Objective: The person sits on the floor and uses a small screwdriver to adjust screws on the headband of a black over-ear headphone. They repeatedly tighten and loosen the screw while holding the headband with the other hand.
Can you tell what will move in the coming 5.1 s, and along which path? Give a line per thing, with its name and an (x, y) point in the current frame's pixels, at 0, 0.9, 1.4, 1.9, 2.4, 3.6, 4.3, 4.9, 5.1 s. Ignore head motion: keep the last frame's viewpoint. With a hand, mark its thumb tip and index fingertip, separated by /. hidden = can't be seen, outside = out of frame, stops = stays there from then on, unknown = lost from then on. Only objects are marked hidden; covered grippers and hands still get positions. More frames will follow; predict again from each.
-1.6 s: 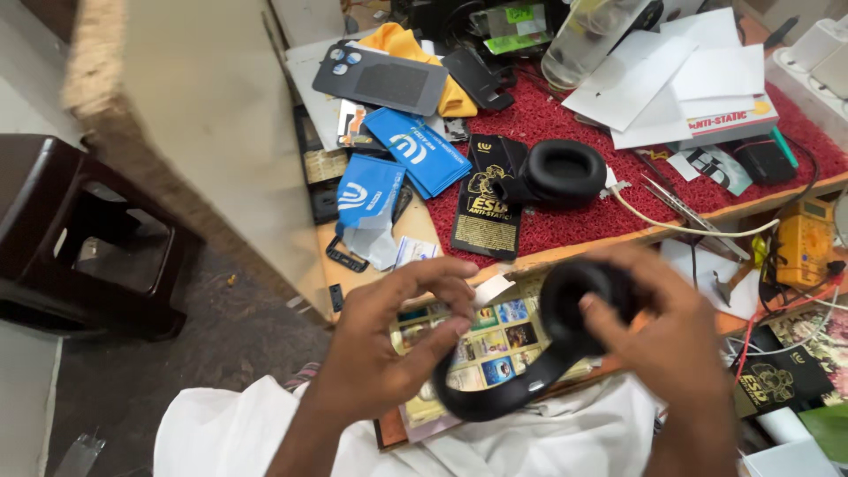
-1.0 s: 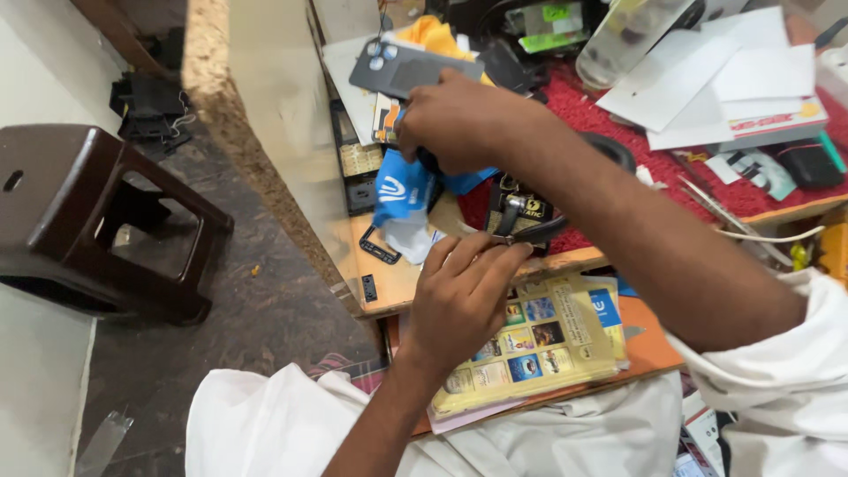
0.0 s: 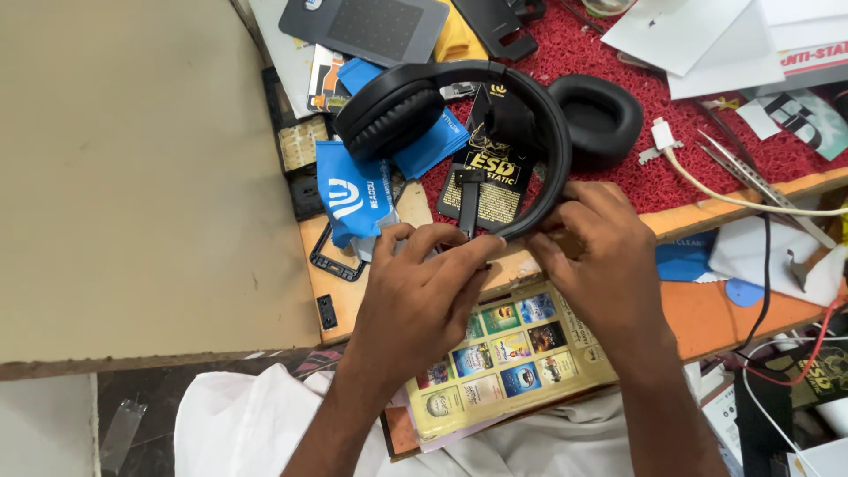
black over-ear headphones: (510, 80) (509, 82) (514, 79) (516, 80) (516, 76) (529, 84) (497, 83) (483, 68) (505, 65)
left hand: (491, 273)/(495, 239) (464, 299)/(489, 257) (461, 310)/(488, 262) (454, 314)/(484, 264) (459, 307)/(486, 266) (472, 301)/(480, 274) (472, 256)/(478, 232) (485, 259)/(483, 218) (488, 300)/(480, 260)
right hand: (534, 244)/(545, 220) (502, 287)/(506, 269) (519, 315)/(505, 276) (704, 202)/(705, 184) (684, 155)/(679, 139) (537, 271)/(522, 257) (509, 248)/(491, 225) (498, 237)/(468, 209) (533, 275)/(511, 249)

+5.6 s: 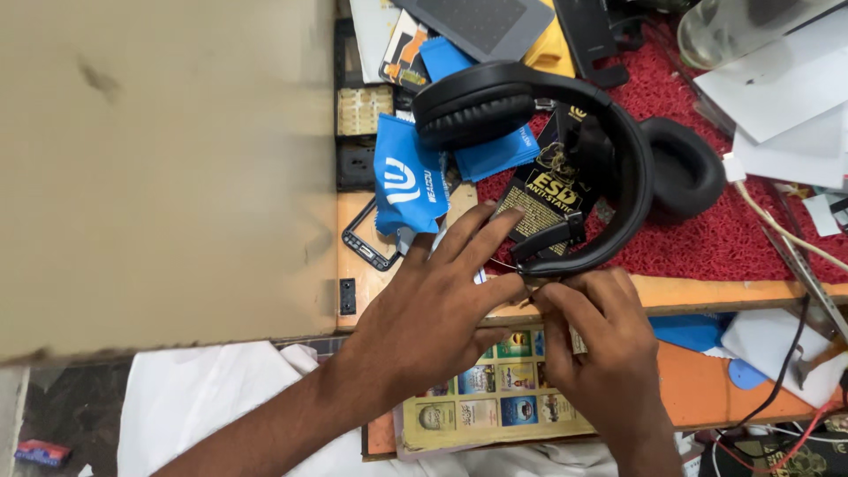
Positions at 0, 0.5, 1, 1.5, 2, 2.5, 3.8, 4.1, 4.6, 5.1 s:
left hand: (504, 343)/(516, 294) (502, 335)/(515, 290) (503, 337)/(514, 289) (502, 335)/(511, 290) (506, 334)/(516, 287) (502, 339)/(513, 291) (516, 334)/(514, 292) (513, 335)/(513, 293) (519, 331)/(508, 297) (518, 330)/(505, 300)
right hand: (550, 309)/(546, 291) (548, 319)/(537, 287) (543, 300)/(543, 288) (546, 315)/(543, 292) (543, 310)/(540, 289) (554, 308)/(551, 295) (542, 318)/(546, 297) (543, 317)/(547, 292) (542, 325)/(545, 295) (543, 334)/(543, 298)

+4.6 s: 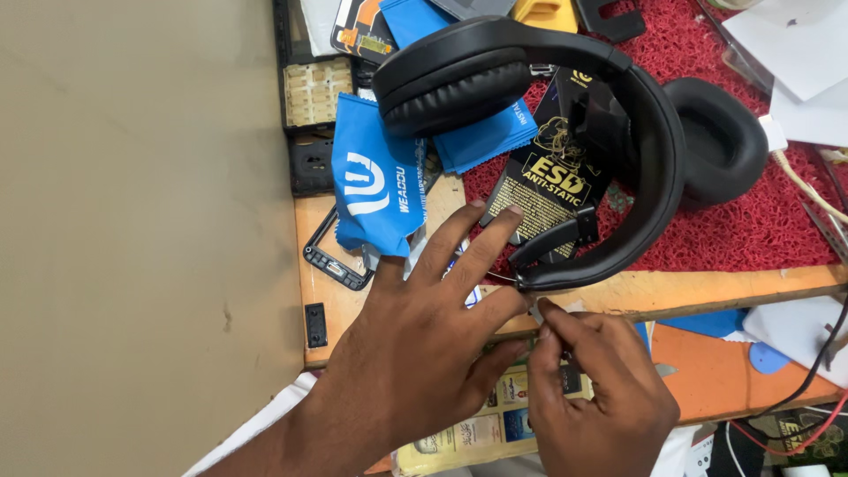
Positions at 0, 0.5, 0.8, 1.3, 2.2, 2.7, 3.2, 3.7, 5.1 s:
small silver razor blade: (537, 314) (535, 320) (550, 324) (577, 332) hidden hidden hidden hidden hidden
left hand: (522, 352)/(507, 313) (520, 349)/(504, 317) (510, 356)/(502, 315) (495, 330)/(521, 308) (489, 346)/(532, 319) (471, 356)/(540, 283) (477, 358)/(515, 299) (475, 338)/(531, 266) (464, 352)/(509, 251)
right hand: (548, 335)/(550, 302) (549, 344)/(547, 305) (549, 358)/(535, 324) (591, 342)/(601, 307) (566, 354)/(567, 337) (543, 360)/(539, 326) (547, 330)/(536, 309) (552, 348)/(532, 307) (533, 347)/(529, 317)

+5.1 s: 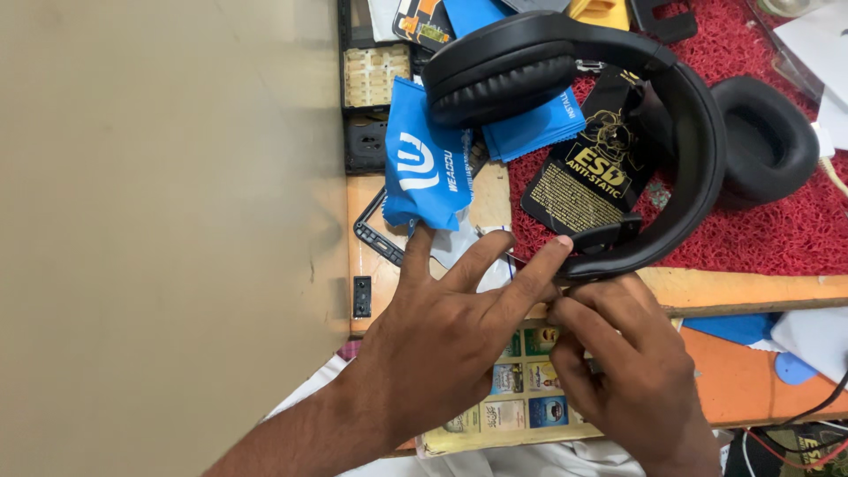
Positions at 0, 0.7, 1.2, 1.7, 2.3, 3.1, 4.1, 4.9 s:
black over-ear headphones: (668, 69) (670, 73) (669, 72) (668, 73) (670, 71) (671, 67) (668, 66) (649, 71)
left hand: (495, 335)/(550, 237) (486, 343)/(552, 247) (482, 346)/(545, 240) (484, 330)/(542, 236) (489, 338)/(547, 234) (496, 324)/(539, 239) (499, 329)/(543, 243) (511, 330)/(555, 277)
right hand: (561, 335)/(561, 305) (577, 332)/(581, 307) (569, 326)/(576, 303) (575, 323)/(582, 296) (579, 324)/(583, 298) (587, 331)/(579, 302) (589, 330)/(586, 301) (616, 308)/(619, 284)

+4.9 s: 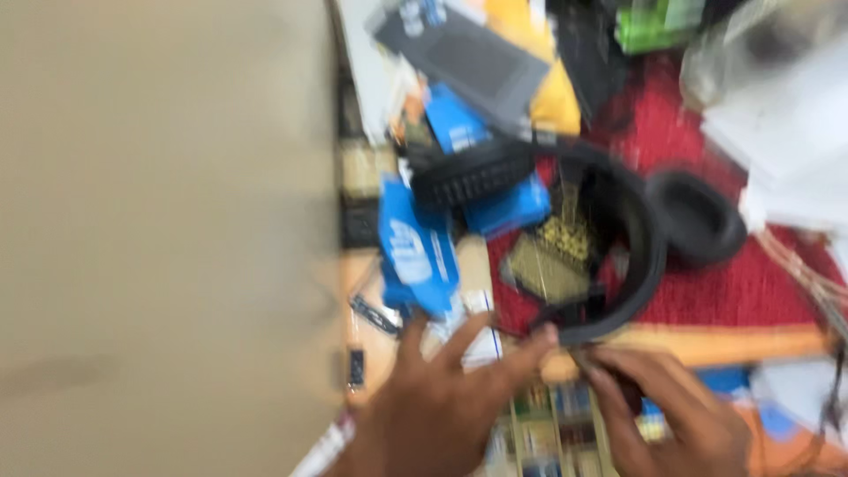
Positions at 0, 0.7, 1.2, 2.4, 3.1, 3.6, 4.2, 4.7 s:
black over-ear headphones: (603, 162) (569, 143) (548, 135) (594, 177) (598, 180) (602, 178) stops
small silver razor blade: hidden hidden hidden (631, 313) (579, 365) (661, 317) stops
left hand: (501, 400)/(538, 347) (501, 320)/(510, 307) (487, 327)/(507, 294) (503, 353)/(536, 318) (464, 373)/(531, 324) (481, 377)/(532, 311) (523, 382)/(568, 327) (516, 386)/(564, 334)
right hand: (600, 372)/(601, 349) (579, 238)/(574, 216) (564, 225)/(560, 199) (646, 301)/(631, 294) (594, 395)/(584, 368) (667, 319)/(686, 296) (517, 425)/(538, 397) (521, 401)/(533, 388)

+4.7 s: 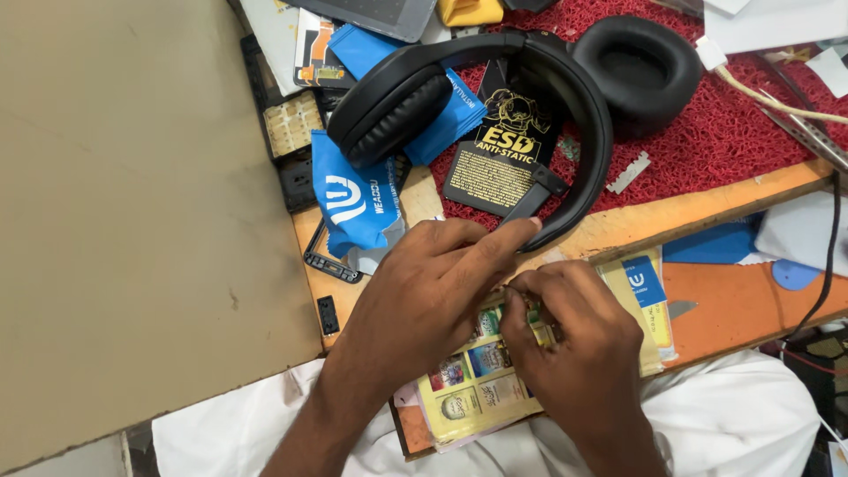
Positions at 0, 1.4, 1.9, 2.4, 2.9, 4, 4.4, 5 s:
black over-ear headphones: (533, 46) (543, 54) (546, 57) (556, 65) (556, 65) (556, 65) (547, 57) (547, 56)
left hand: (498, 283)/(526, 218) (499, 310)/(488, 285) (494, 308)/(483, 280) (485, 304)/(477, 283) (480, 303)/(473, 284) (497, 309)/(485, 283) (511, 309)/(524, 260) (496, 328)/(513, 272)
right hand: (512, 298)/(521, 283) (523, 303)/(536, 296) (526, 300)/(541, 297) (526, 294)/(541, 290) (535, 293)/(543, 288) (516, 300)/(530, 276) (546, 291)/(551, 266) (595, 268)/(594, 237)

